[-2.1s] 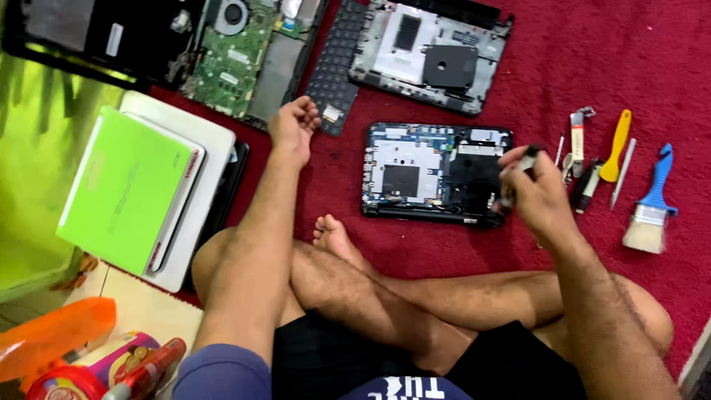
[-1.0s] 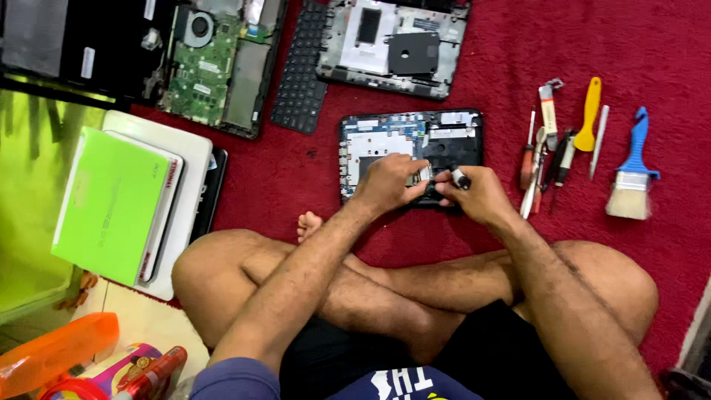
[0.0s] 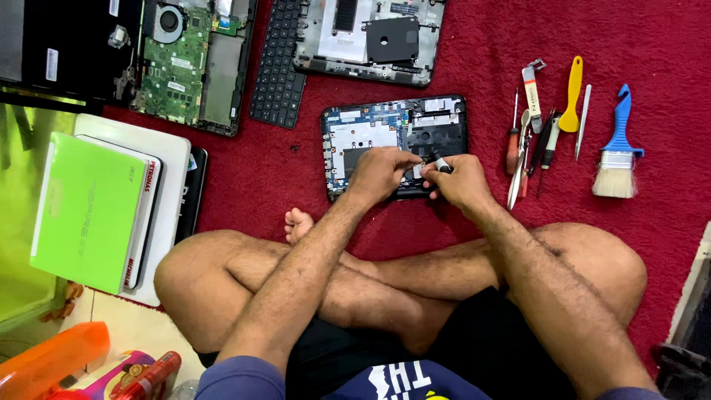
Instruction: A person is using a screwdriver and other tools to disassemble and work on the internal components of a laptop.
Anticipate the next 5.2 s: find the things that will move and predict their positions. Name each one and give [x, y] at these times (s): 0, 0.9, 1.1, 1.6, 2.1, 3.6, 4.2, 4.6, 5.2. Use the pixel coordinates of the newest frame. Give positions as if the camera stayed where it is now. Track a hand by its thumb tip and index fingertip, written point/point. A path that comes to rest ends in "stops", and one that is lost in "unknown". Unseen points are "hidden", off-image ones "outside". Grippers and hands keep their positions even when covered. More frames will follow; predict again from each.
black and silver screwdriver: [442, 166] [428, 175] [448, 165] [453, 159] [476, 152] [460, 149] [470, 159] [447, 167] [436, 170]
left hand: [410, 162]/[420, 161] [416, 166]/[418, 162] [416, 167]/[418, 164] [395, 145]/[399, 143] [369, 166]/[378, 158] [392, 154]/[381, 129] [409, 184]/[421, 172] stops
right hand: [425, 174]/[424, 173] [425, 181]/[424, 171] [437, 174]/[440, 159] [437, 157]/[443, 159] [499, 136]/[467, 141] [469, 139]/[461, 139] [455, 162]/[468, 153] [437, 171]/[442, 162] [440, 174]/[431, 172]

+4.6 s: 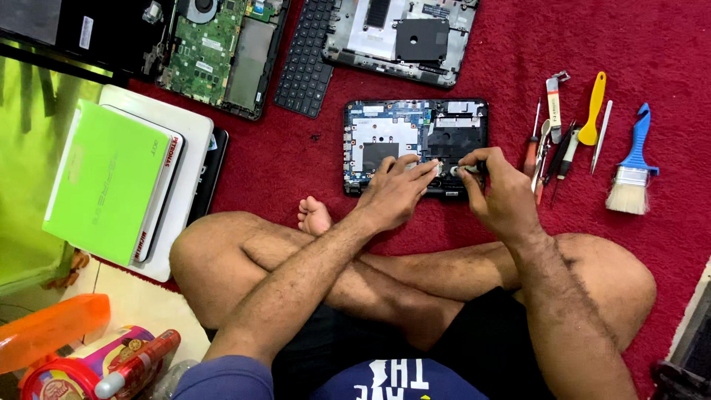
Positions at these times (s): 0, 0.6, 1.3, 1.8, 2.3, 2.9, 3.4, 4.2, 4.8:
black and silver screwdriver: [471, 169] [456, 172] hidden hidden [510, 151] [462, 170] [457, 165] stops
left hand: [427, 188]/[435, 173] [427, 189]/[436, 173] [426, 188]/[438, 170] [427, 186]/[439, 171] [443, 185]/[441, 169] [438, 185]/[437, 182] [432, 165]/[434, 160] [437, 167]/[431, 164] [433, 162]/[431, 162]
right hand: [460, 172]/[467, 163] [460, 176]/[452, 173] [441, 174]/[449, 175] [447, 176]/[438, 157] [500, 153]/[492, 138] [449, 177]/[449, 172] [447, 170]/[448, 167] stops

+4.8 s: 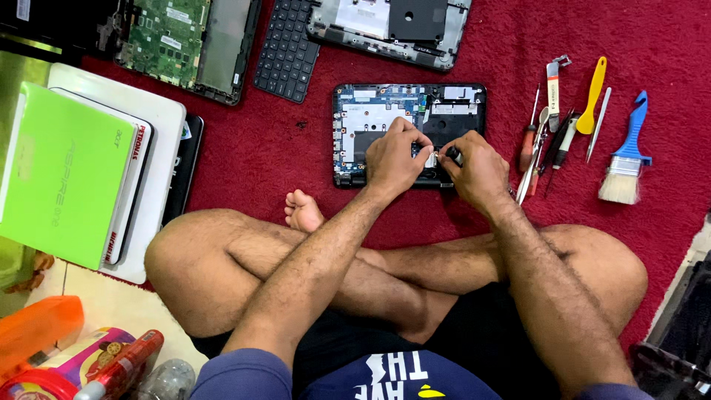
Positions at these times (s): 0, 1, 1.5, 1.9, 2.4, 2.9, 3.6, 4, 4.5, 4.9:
black and silver screwdriver: [453, 153] [450, 156] [481, 145] [514, 136] [508, 139] stops
black square drive plate: [417, 19] [417, 19] [417, 19] [417, 19] [417, 19] [417, 19] [417, 19] [410, 20] [421, 36] [442, 116]
left hand: [429, 150]/[428, 150] [435, 155]/[429, 155] [432, 155]/[429, 153] [439, 166]/[438, 161] [435, 169]/[433, 159] [431, 172]/[432, 159] [339, 135]/[334, 123] [339, 110]/[338, 99] [335, 82]/[334, 81] [344, 94]/[343, 92]
right hand: [443, 159]/[444, 155] [443, 166]/[442, 157] [460, 150]/[459, 142] [497, 146]/[508, 112] [445, 163]/[447, 155] [442, 157]/[444, 161] [553, 110]/[578, 96] [424, 54]/[420, 27] [427, 42]/[436, 29] [452, 143]/[462, 104]

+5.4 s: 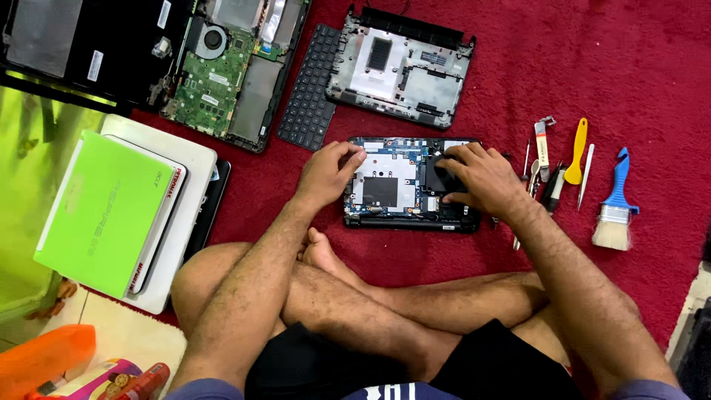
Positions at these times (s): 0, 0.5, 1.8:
right hand: [445, 200]/[441, 165] [442, 194]/[441, 165] [450, 254]/[452, 215]

